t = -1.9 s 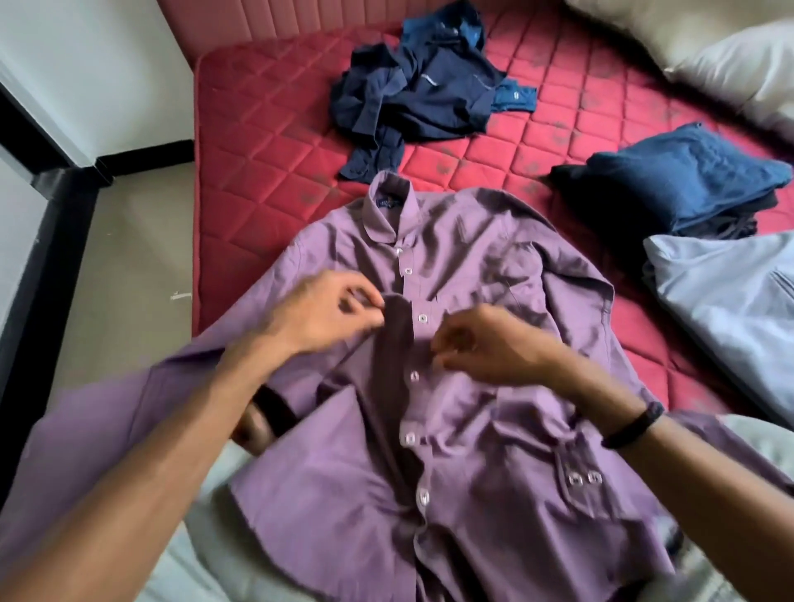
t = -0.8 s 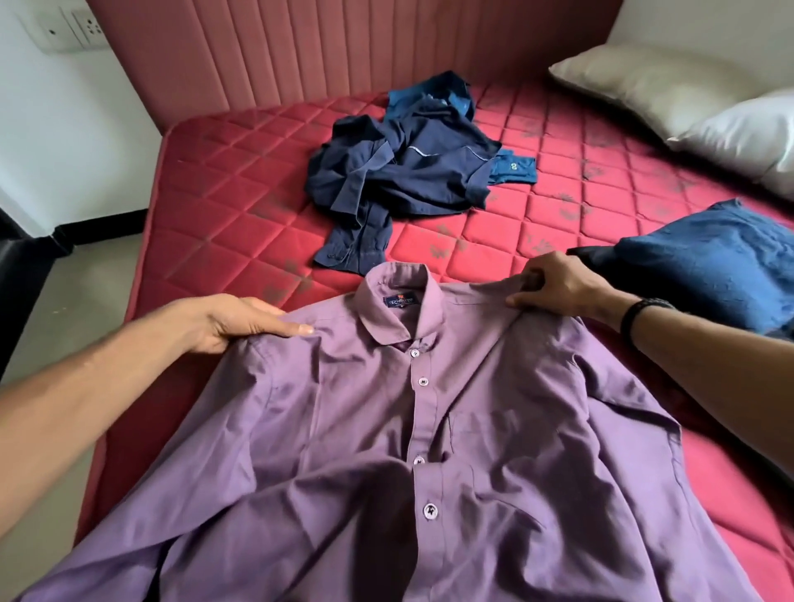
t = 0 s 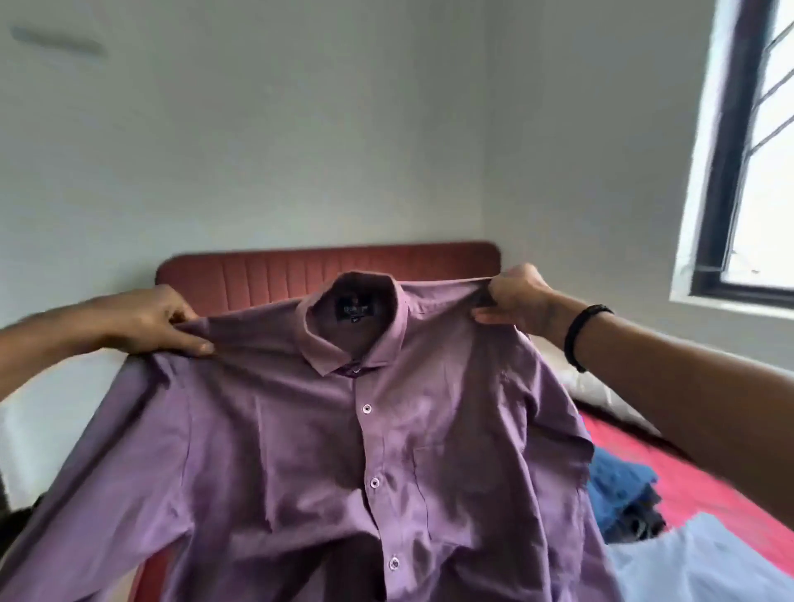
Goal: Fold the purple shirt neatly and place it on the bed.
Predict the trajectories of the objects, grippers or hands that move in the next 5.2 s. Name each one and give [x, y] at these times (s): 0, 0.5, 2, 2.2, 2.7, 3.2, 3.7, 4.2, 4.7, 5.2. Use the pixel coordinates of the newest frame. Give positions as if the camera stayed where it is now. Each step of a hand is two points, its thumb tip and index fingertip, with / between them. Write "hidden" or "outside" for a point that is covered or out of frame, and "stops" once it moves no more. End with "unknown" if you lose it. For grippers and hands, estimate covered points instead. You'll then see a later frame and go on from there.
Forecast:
purple button-up shirt: [378, 496] [353, 252] outside outside [524, 260] [441, 480] [336, 590] outside [372, 576] [385, 600]
left hand: [224, 341]/[192, 349] outside/[30, 10] outside [253, 478]/[251, 477] unknown
right hand: [491, 287]/[487, 286] [539, 49]/[533, 50] outside [546, 471]/[571, 499] [703, 240]/[713, 248] outside outside outside [577, 601]/outside outside/[579, 593]

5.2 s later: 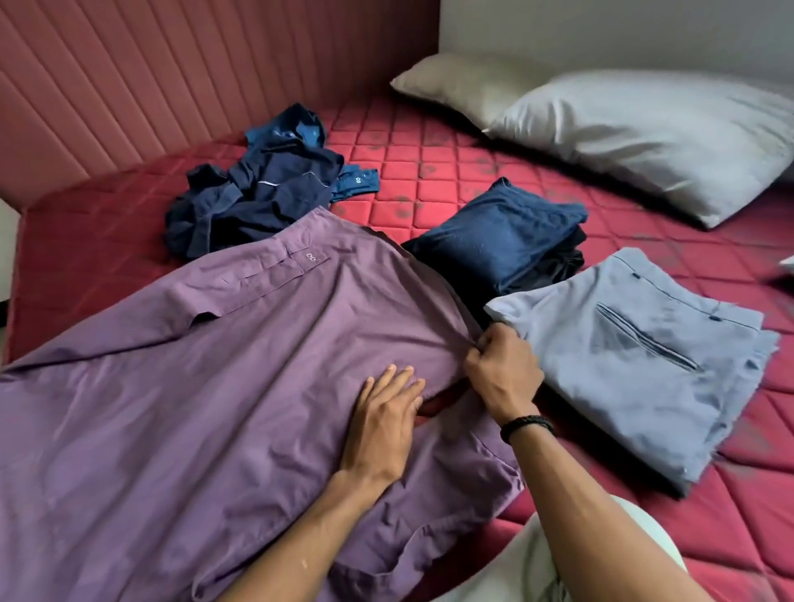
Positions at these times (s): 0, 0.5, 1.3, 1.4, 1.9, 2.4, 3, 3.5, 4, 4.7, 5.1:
purple button-up shirt: [236, 403] [357, 326] [357, 326] [357, 326] [357, 326] [256, 410] [218, 455] [210, 462] [187, 483] [119, 471] [165, 375]
folded light grey trousers: [639, 354] [639, 338] [608, 363] stops
stack of folded blue and black clothes: [502, 242] [502, 242] [499, 249] [486, 251] [580, 236] [548, 237] stops
left hand: [416, 400]/[422, 386] [585, 351]/[544, 365] [485, 228]/[436, 233] [477, 231]/[435, 254] [516, 279]/[493, 262] [231, 570]/[211, 504] outside [82, 568]/[85, 500] outside outside outside
right hand: [476, 356]/[481, 346] [650, 447]/[608, 374] [547, 229]/[530, 254] [519, 218]/[515, 248] [587, 233]/[597, 236] [444, 343]/[472, 349] [480, 360]/[501, 349] [424, 368]/[434, 338] [519, 420]/[485, 380] [487, 334]/[470, 326] unknown

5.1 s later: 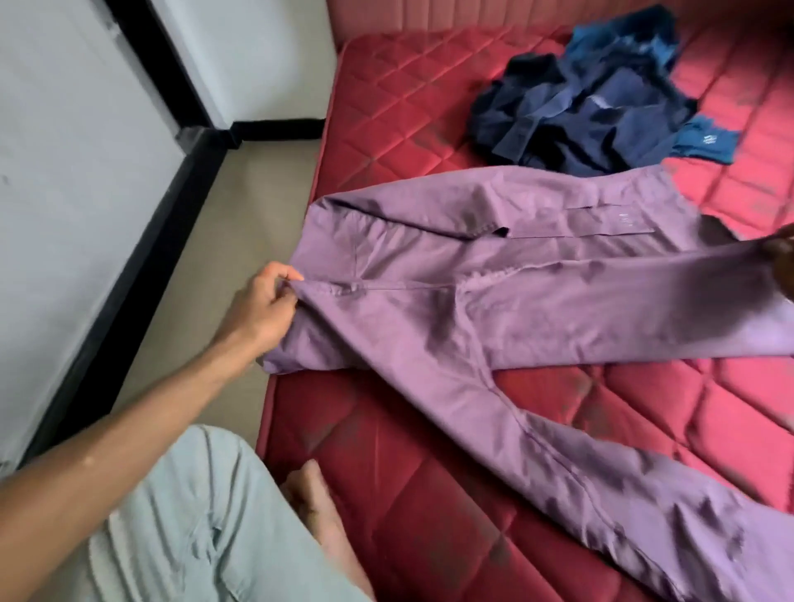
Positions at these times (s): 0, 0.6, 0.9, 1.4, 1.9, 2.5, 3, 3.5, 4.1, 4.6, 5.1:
purple button-up shirt: [496, 279] [500, 278] [502, 275] [523, 301] [521, 327] [520, 350] [519, 325] [536, 341] [527, 314] [488, 276] [541, 277]
left hand: [293, 290]/[308, 282] [275, 310]/[282, 298] [286, 295]/[288, 294] [310, 307]/[318, 286] [323, 315]/[329, 334] [320, 321]/[312, 325] [317, 321]/[314, 334] [311, 315]/[315, 332] [317, 310]/[318, 327] [391, 310]/[391, 347] [433, 300]/[433, 308]

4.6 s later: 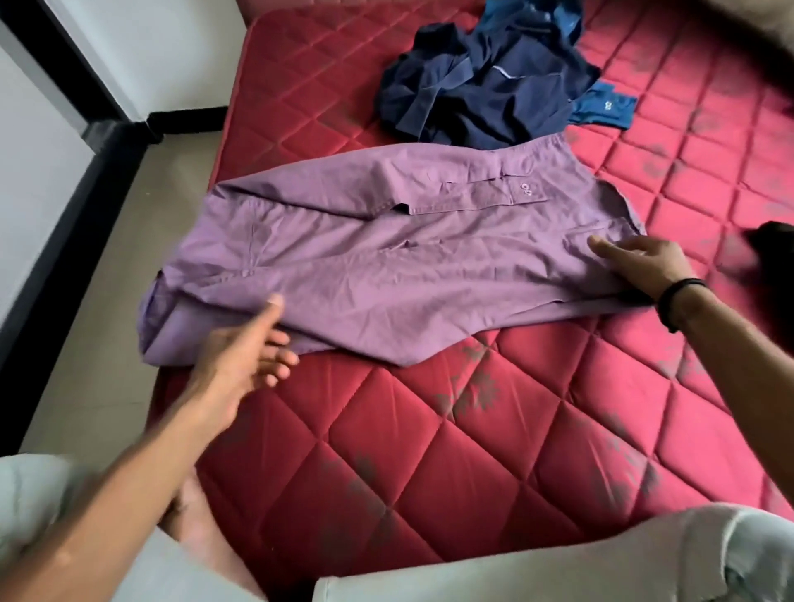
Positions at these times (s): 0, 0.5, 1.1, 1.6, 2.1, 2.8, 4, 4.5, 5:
purple button-up shirt: [397, 254] [425, 250] [429, 258] [426, 251] [428, 257] [430, 282] [402, 350] stops
left hand: [279, 296]/[284, 335] [324, 282]/[320, 290] [329, 288]/[327, 287] [368, 308]/[387, 292] [326, 356]/[351, 306] [202, 381]/[270, 322] [221, 237]/[210, 241] [209, 233]/[213, 241] [177, 234]/[175, 237]
right hand: [590, 246]/[602, 259] [609, 252]/[612, 260] [617, 236]/[627, 226] [495, 317]/[481, 304] [556, 335]/[522, 293] [627, 352]/[607, 306] [504, 211]/[502, 210] [510, 183]/[496, 170] [637, 230]/[623, 219]

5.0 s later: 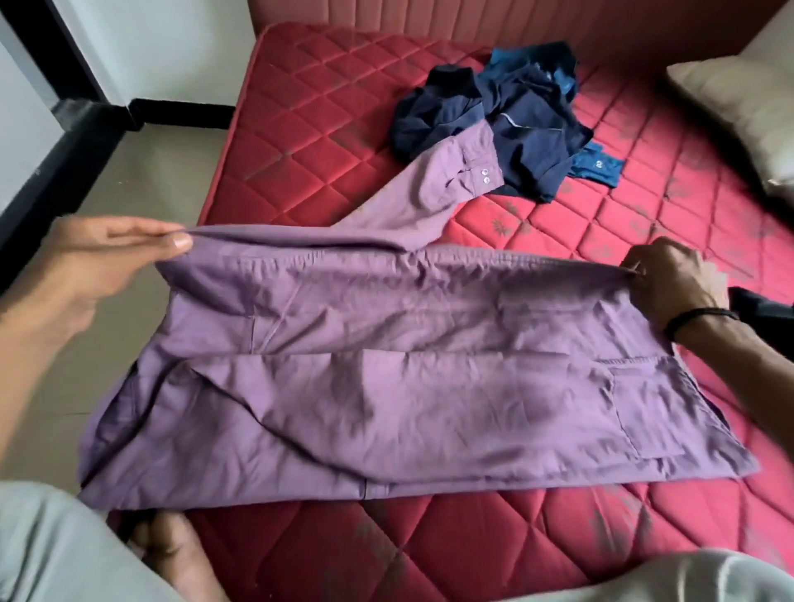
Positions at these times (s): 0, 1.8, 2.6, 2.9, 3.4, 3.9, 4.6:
purple button-up shirt: [416, 379] [433, 405] [433, 410] [419, 424] [401, 403] [414, 404] [408, 411]
left hand: [189, 242]/[183, 243] [134, 412]/[126, 387] [156, 382]/[138, 361] [394, 381]/[396, 362] [522, 435]/[493, 368] [501, 386]/[467, 349] [249, 312]/[247, 328]
right hand: [638, 285]/[625, 274] [649, 448]/[673, 454] [439, 429]/[450, 369] [430, 450]/[450, 370] [593, 399]/[625, 347] [619, 373]/[659, 366] [365, 191]/[391, 195]

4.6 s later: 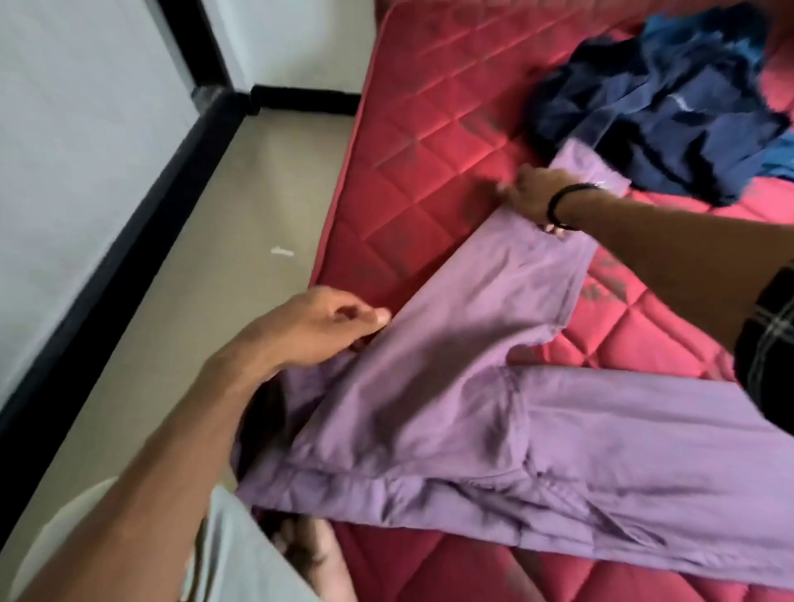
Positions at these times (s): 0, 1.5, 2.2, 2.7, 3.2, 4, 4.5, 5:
purple button-up shirt: [546, 441] [604, 463] [617, 452] [630, 463] [619, 450] [588, 455] [577, 449] [598, 452]
left hand: [397, 313]/[384, 327] [347, 490]/[375, 496] [511, 351]/[487, 349] [542, 364]/[478, 386] [508, 377]/[466, 381] [445, 409]/[409, 351] [374, 386]/[341, 338] [387, 331]/[346, 350]
right hand: [503, 184]/[527, 190] outside outside [753, 436]/[727, 393] [746, 427]/[747, 398] [666, 462]/[677, 392] outside outside

